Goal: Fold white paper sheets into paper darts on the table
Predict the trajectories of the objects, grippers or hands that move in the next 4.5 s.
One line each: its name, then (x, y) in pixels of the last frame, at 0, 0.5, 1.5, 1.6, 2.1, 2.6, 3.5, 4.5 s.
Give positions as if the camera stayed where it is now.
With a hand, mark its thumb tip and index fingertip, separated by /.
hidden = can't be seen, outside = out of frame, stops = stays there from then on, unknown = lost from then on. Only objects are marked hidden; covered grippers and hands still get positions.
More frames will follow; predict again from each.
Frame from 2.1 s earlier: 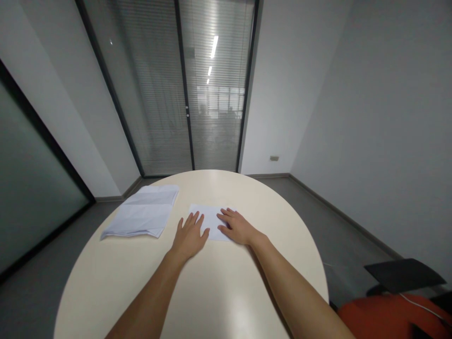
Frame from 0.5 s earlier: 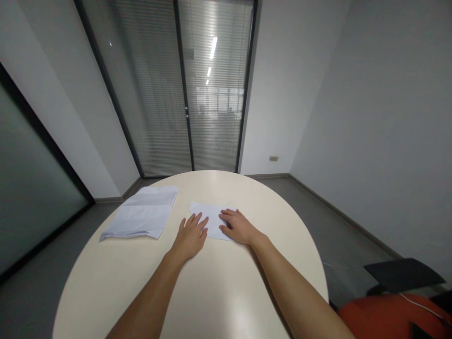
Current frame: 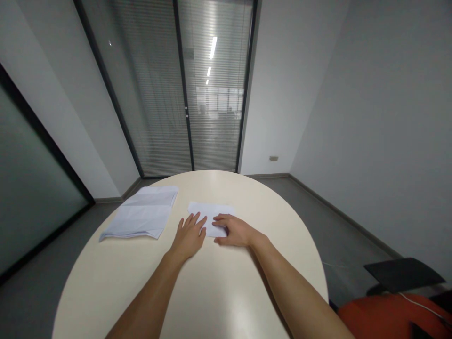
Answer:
left hand: (203, 228)/(206, 218) (203, 229)/(206, 218) (204, 227)/(210, 221) (204, 228)/(210, 221) (203, 231)/(209, 221) (203, 232)/(209, 222) (205, 230)/(210, 222) (210, 232)/(216, 226)
right hand: (216, 244)/(212, 224) (220, 230)/(217, 219) (219, 239)/(217, 224) (219, 238)/(217, 224) (219, 238)/(218, 226) (221, 232)/(218, 225) (225, 216)/(222, 202) (226, 220)/(220, 209)

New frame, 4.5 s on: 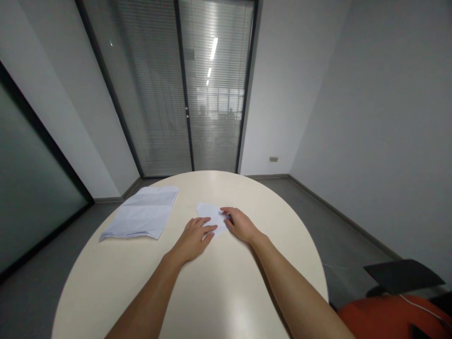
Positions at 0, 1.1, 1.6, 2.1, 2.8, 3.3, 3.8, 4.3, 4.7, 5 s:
right hand: (227, 221)/(221, 210) (224, 222)/(220, 216) (220, 227)/(217, 219) (218, 236)/(215, 222) (218, 236)/(217, 220) (227, 221)/(225, 225) (221, 225)/(220, 225) (221, 224)/(216, 222) (221, 227)/(214, 219) (224, 224)/(218, 214)

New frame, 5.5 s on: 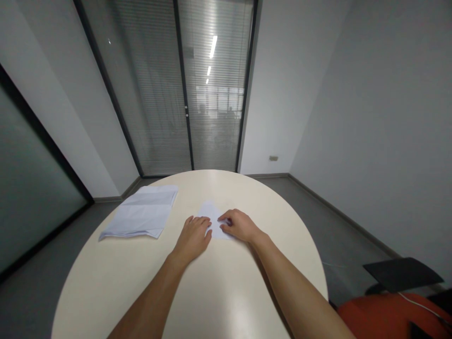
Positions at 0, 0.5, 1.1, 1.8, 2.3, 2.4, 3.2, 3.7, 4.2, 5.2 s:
right hand: (223, 226)/(219, 221) (226, 229)/(215, 228) (220, 239)/(215, 219) (221, 240)/(219, 224) (222, 237)/(218, 231) (222, 234)/(218, 232) (222, 227)/(218, 223) (225, 222)/(223, 221) (228, 221)/(222, 216) (227, 220)/(219, 213)

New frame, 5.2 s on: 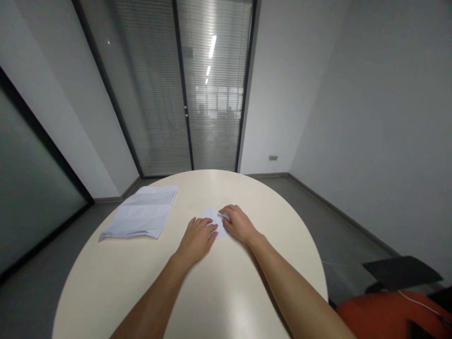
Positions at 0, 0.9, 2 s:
right hand: (227, 220)/(219, 213) (218, 224)/(214, 219) (218, 227)/(215, 219)

